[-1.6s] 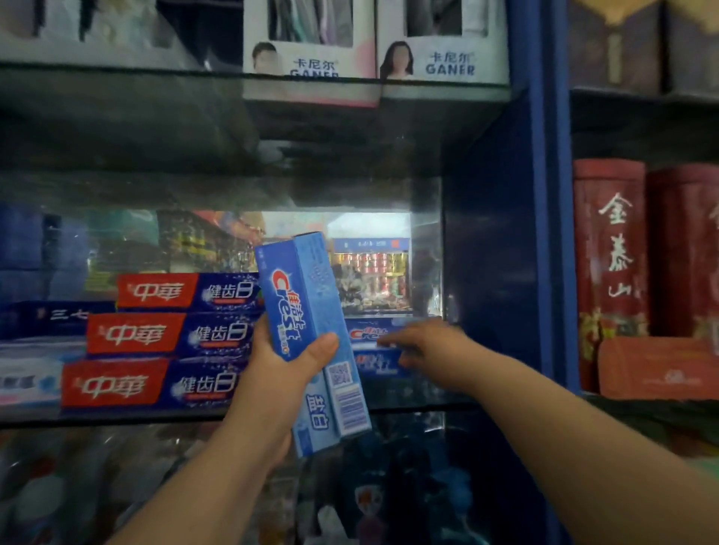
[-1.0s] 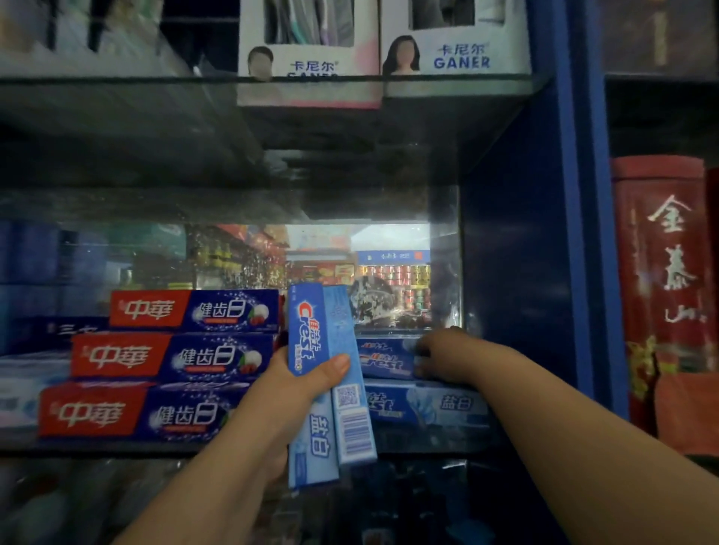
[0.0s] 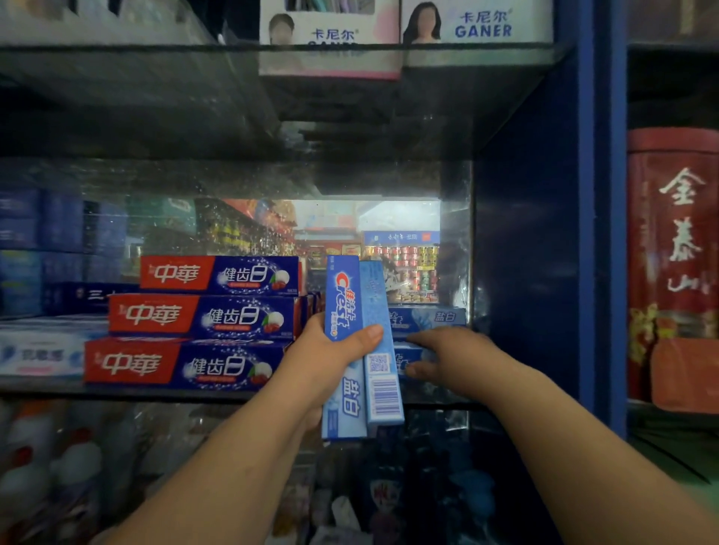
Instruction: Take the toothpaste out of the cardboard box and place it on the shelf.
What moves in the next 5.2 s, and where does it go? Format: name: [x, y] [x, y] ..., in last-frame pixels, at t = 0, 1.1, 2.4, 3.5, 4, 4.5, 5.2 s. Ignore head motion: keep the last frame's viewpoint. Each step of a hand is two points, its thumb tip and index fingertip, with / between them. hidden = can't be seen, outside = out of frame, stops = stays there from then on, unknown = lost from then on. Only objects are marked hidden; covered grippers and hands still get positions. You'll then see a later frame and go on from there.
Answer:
blue Crest toothpaste box: [344, 346] [329, 356] [335, 360] [341, 345] [352, 342] [392, 244] [391, 328]
blue Crest toothpaste box: [380, 343] [367, 352] [373, 354] [405, 308] [405, 322] [405, 322] hidden
blue Crest toothpaste box: [418, 318] [407, 319] [400, 319] hidden hidden hidden hidden
left hand: [382, 329]/[359, 320] [369, 338]/[344, 321] [375, 338]/[345, 320] [354, 303]/[345, 309] [348, 302]/[349, 304] [377, 302]/[360, 274] [368, 345]/[351, 320]
right hand: [402, 367]/[401, 333] [410, 341]/[416, 333] [396, 339]/[399, 314] [391, 312]/[371, 277] [366, 278]/[361, 281] [399, 264]/[394, 244] [395, 319]/[384, 294]

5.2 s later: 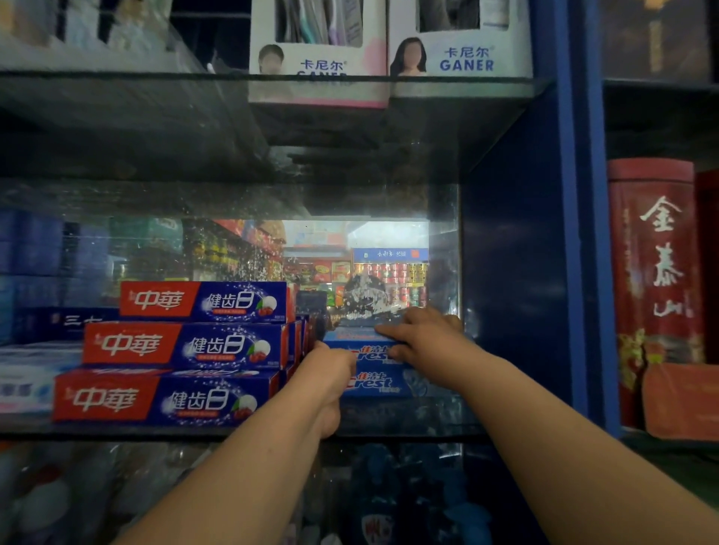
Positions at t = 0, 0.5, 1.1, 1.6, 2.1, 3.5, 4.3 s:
blue Crest toothpaste box: [382, 353] [401, 351] stops
left hand: [358, 373]/[341, 346] [354, 337]/[363, 349] [331, 297]/[342, 333] [345, 311]/[361, 336] [344, 317]/[360, 338] [352, 295]/[350, 301] [345, 332]/[358, 332]
right hand: [386, 345]/[374, 319] [431, 312]/[469, 313] [446, 301]/[453, 331] [440, 297]/[443, 331] [452, 301]/[457, 332] [436, 283]/[454, 296] [454, 314]/[447, 321]

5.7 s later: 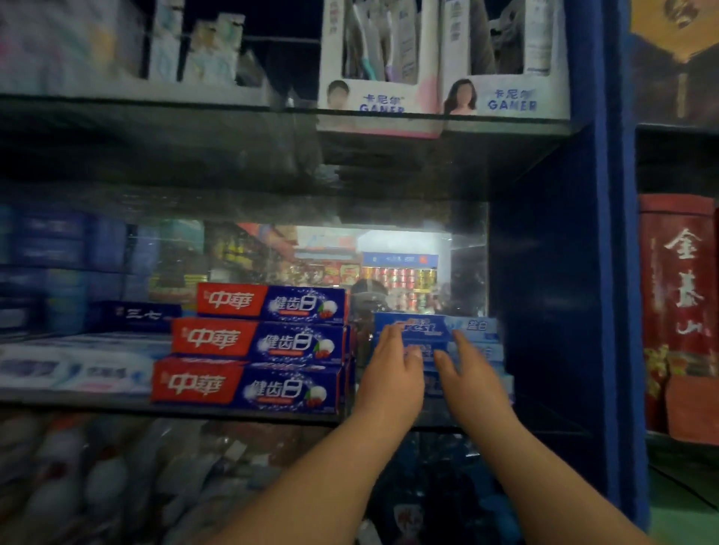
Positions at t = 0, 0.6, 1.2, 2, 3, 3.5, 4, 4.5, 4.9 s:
red and blue Zhonghua toothpaste box: [271, 301] [271, 301] [271, 301] [272, 300] [290, 303] [289, 304] [294, 304] [287, 307] [289, 306]
left hand: [415, 341]/[399, 315] [233, 351]/[228, 316] [188, 341]/[194, 328] [199, 292]/[189, 278] [234, 278]/[242, 296] [236, 284]/[242, 300] [243, 288]/[242, 298] [242, 299]/[237, 310] [239, 302]/[233, 311]
right hand: [439, 348]/[446, 330] [351, 349]/[369, 324] [327, 323]/[337, 334] [329, 296]/[360, 295] [332, 282]/[333, 314] [333, 308]/[338, 315] [328, 306]/[335, 320] [326, 302]/[330, 317] [324, 306]/[328, 321]

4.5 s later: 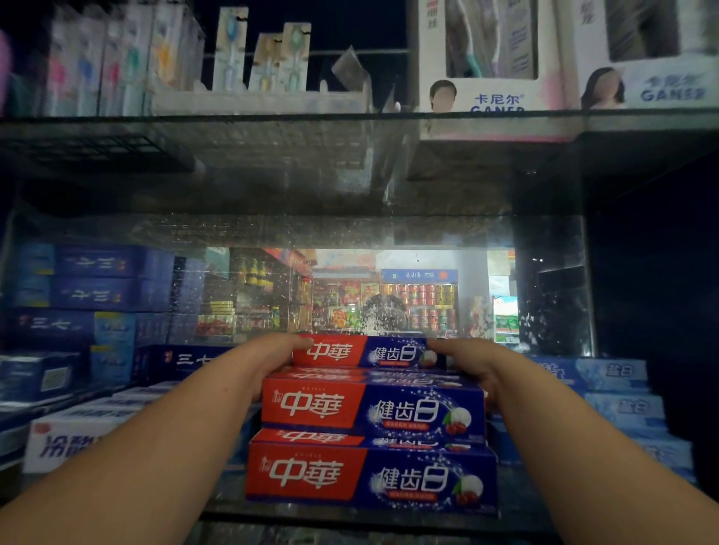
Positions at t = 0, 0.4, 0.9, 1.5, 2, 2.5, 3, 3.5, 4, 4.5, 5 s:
red and blue Zhonghua toothpaste box: [367, 352] [370, 351] [372, 352] [370, 353] [369, 363] [369, 363] [370, 336] [371, 314] [374, 331] [383, 333] [377, 323]
left hand: [317, 345]/[310, 358] [313, 349]/[306, 360] [317, 343]/[308, 359] [317, 359]/[289, 368] [312, 361]/[296, 374] [303, 331]/[298, 347] [300, 310]/[304, 321] [308, 320]/[304, 315] [310, 336]/[309, 335] [309, 348]/[299, 359] [313, 351]/[318, 347]
right hand: [419, 346]/[425, 364] [419, 352]/[426, 370] [425, 353]/[426, 372] [421, 361]/[440, 375] [424, 369]/[438, 385] [438, 353]/[445, 366] [436, 316]/[444, 339] [429, 311]/[427, 301] [419, 325]/[428, 307] [429, 329]/[434, 322] [426, 322]/[423, 319]

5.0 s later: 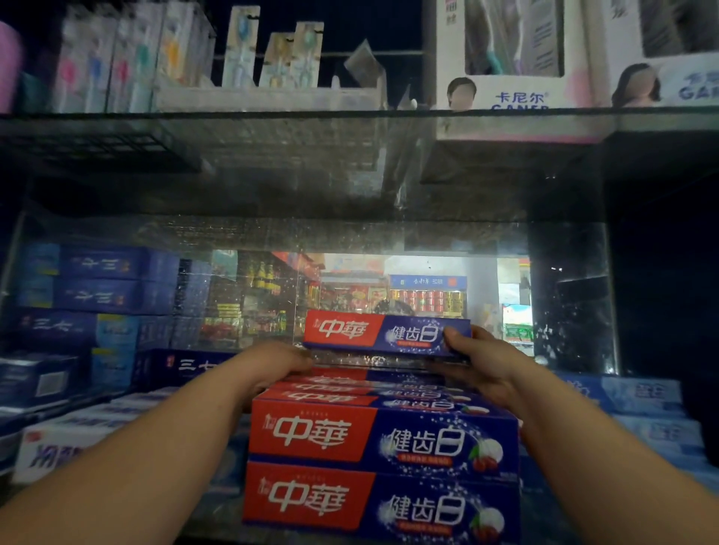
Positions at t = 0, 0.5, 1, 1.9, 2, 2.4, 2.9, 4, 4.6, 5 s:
red and blue Zhonghua toothpaste box: [386, 333] [389, 320] [391, 317] [379, 363] stops
red and blue Zhonghua toothpaste box: [381, 436] [381, 436] [381, 436] [381, 436] [381, 436] [381, 436] [381, 430] [396, 433] [382, 415] [375, 417]
left hand: [318, 360]/[324, 356] [299, 370]/[300, 375] [309, 347]/[316, 349] [313, 355]/[307, 361] [315, 355]/[309, 363] [312, 332]/[305, 343] [317, 382]/[326, 394] [327, 393]/[338, 412] [305, 365]/[287, 351] [321, 404]/[303, 346]
right hand: [438, 333]/[435, 330] [450, 317]/[444, 312] [448, 320]/[444, 314] [437, 354]/[443, 347] [436, 366]/[437, 377] [458, 347]/[450, 375] [444, 466]/[468, 372] [481, 401]/[458, 426] [462, 377]/[449, 409] [469, 370]/[431, 417]

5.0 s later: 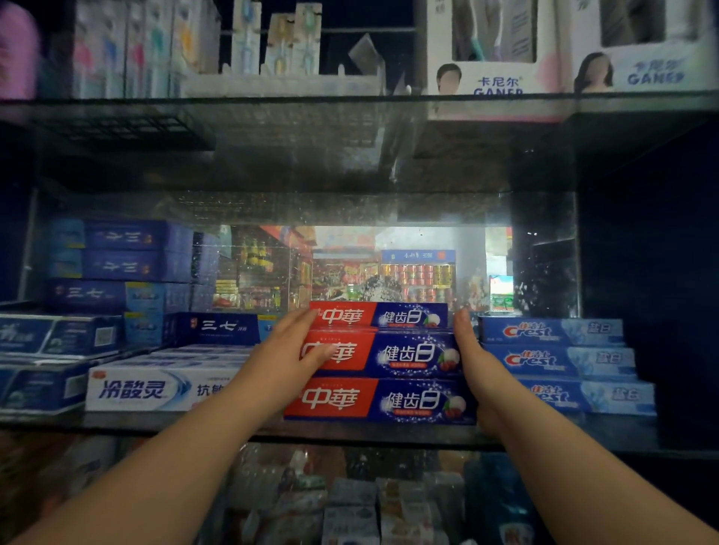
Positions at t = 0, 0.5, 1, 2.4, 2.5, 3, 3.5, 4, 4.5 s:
left hand: [337, 341]/[318, 298] [317, 388]/[278, 336] [305, 344]/[271, 299] [306, 328]/[323, 324] [303, 330]/[315, 316] [301, 330]/[298, 313] [302, 338]/[282, 302] [168, 414]/[164, 363] [136, 400]/[117, 370]
right hand: [454, 310]/[424, 350] [444, 350]/[442, 344] [460, 305]/[453, 324] [457, 318]/[431, 333] [458, 324]/[434, 334] [456, 339]/[458, 324] [454, 340]/[457, 328] [219, 420]/[235, 346] [191, 389]/[198, 350]

